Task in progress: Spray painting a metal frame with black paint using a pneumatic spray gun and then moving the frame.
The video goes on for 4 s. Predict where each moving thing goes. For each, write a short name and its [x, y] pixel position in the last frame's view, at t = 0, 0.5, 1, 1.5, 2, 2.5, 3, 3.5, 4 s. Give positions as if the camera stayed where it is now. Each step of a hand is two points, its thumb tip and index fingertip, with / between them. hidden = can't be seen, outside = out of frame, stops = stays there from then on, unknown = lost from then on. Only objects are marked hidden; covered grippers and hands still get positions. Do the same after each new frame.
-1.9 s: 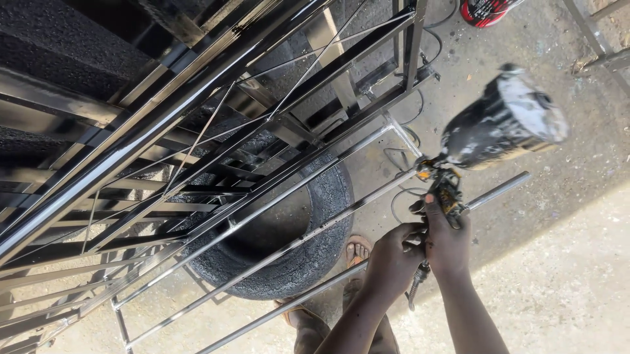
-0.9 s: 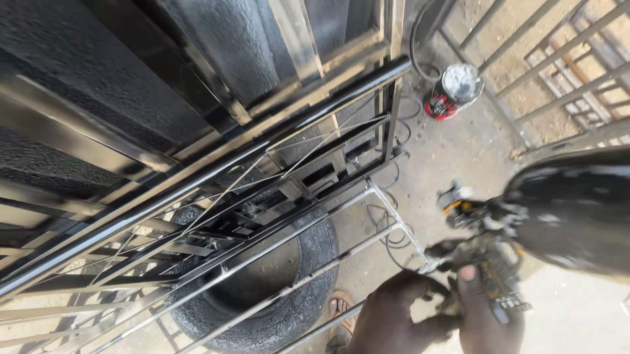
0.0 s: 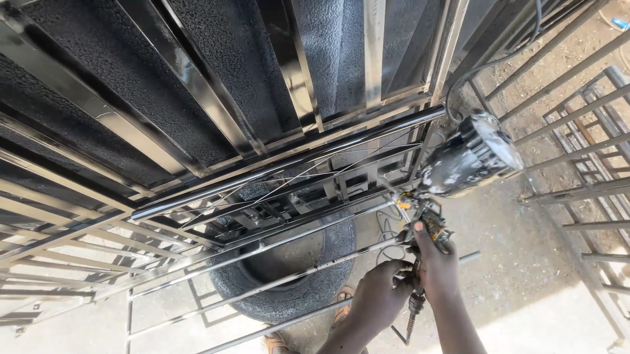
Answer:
paint-stained pneumatic spray gun: [435, 179] [466, 172] [445, 170] [378, 185] [308, 194] [374, 188] [312, 204] [269, 214] [208, 223]
left hand: [415, 280]/[412, 276] [424, 263]/[426, 252] [421, 264]/[423, 255] [378, 276]/[378, 266] [325, 281]/[333, 276] [346, 277]/[356, 270] [308, 293]/[314, 293] [269, 305]/[274, 303] [217, 313]/[225, 308]
right hand: [417, 226]/[417, 239] [438, 205]/[429, 217] [422, 209]/[427, 221] [369, 224]/[387, 248] [313, 233]/[322, 252] [355, 226]/[366, 242] [305, 243]/[321, 257] [263, 252]/[278, 280] [210, 265]/[218, 272]

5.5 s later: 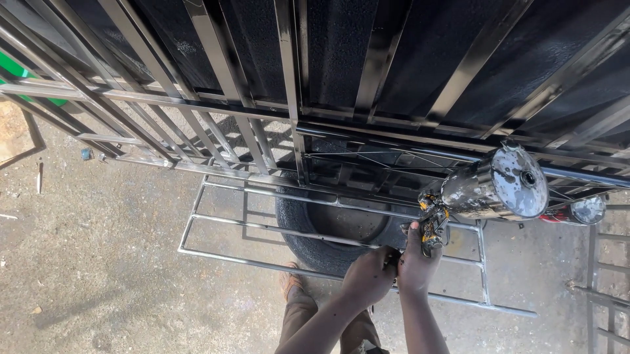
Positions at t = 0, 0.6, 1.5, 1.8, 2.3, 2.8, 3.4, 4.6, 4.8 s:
paint-stained pneumatic spray gun: [451, 199] [469, 214] outside outside outside outside outside outside outside
black metal frame with crossed rods: [428, 175] [428, 175] [455, 179] [516, 202] [514, 209] [529, 195] [437, 159] [385, 153] [419, 156]
left hand: [391, 262]/[395, 264] [423, 284]/[421, 286] outside outside outside outside [551, 109]/[582, 101] [463, 129]/[420, 59] [596, 119]/[551, 50]
right hand: [414, 225]/[414, 224] [440, 240]/[439, 263] outside outside outside outside outside outside outside

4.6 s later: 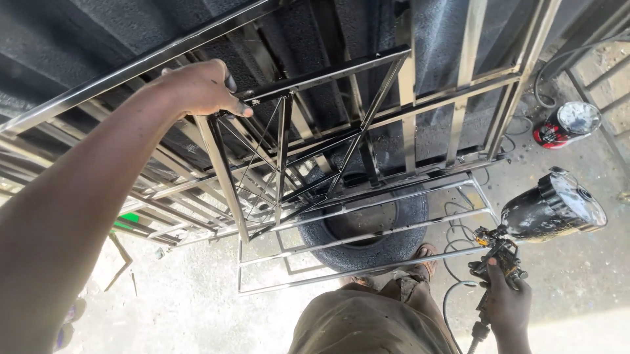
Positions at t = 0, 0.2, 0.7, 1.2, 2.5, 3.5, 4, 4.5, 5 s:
paint-stained pneumatic spray gun: [514, 223] [533, 222] [583, 184] [562, 176] hidden [270, 59] outside outside outside
black metal frame with crossed rods: [310, 148] [332, 137] [400, 111] [362, 134] [305, 126] [305, 135] [306, 133] stops
left hand: [251, 114]/[226, 97] [273, 89]/[255, 74] [340, 59]/[321, 47] [268, 104]/[255, 84] [210, 123]/[216, 112] [208, 130]/[207, 100] [213, 136]/[214, 110] [216, 141]/[214, 112] [213, 144]/[213, 118]
right hand: [490, 261]/[494, 296] [509, 261]/[517, 299] [561, 231]/[582, 267] [551, 234]/[547, 221] unknown

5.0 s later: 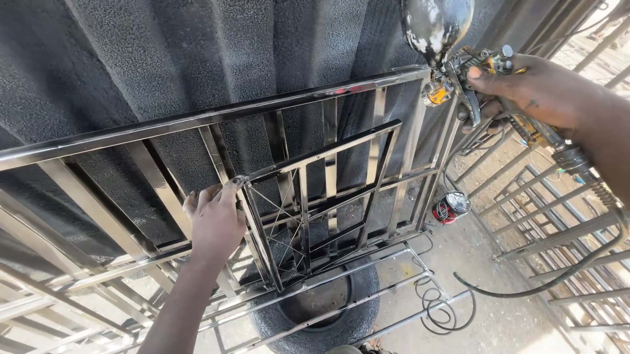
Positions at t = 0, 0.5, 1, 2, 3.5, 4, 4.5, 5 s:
paint-stained pneumatic spray gun: [440, 54] [402, 75] [281, 106] [330, 168] [326, 196] [313, 230] [315, 279] [316, 280]
black metal frame with crossed rods: [323, 206] [320, 211] [316, 215] [313, 214] [325, 184] [315, 191] [314, 199] [314, 207]
left hand: [235, 213]/[235, 188] [230, 216]/[237, 186] [233, 219]/[236, 190] [229, 210]/[234, 185] [229, 194]/[220, 166] [237, 191]/[228, 166] unknown
right hand: [468, 74]/[478, 98] [458, 126]/[423, 97] [319, 134]/[366, 98] [347, 213]/[345, 194] [336, 223]/[328, 218] [321, 253]/[317, 252] [319, 299]/[320, 295] [320, 302]/[320, 298]

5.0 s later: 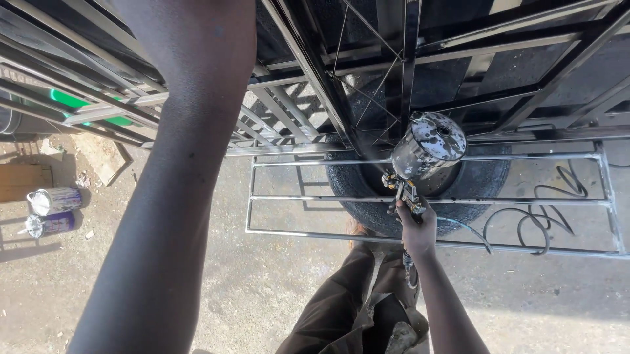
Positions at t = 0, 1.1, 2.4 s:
paint-stained pneumatic spray gun: [407, 170] outside outside
black metal frame with crossed rods: [438, 59] [471, 57] [523, 39]
left hand: outside [206, 45]/outside [229, 92]/[189, 23]
right hand: [401, 201]/[404, 195] [625, 193]/[610, 216] outside/[617, 180]

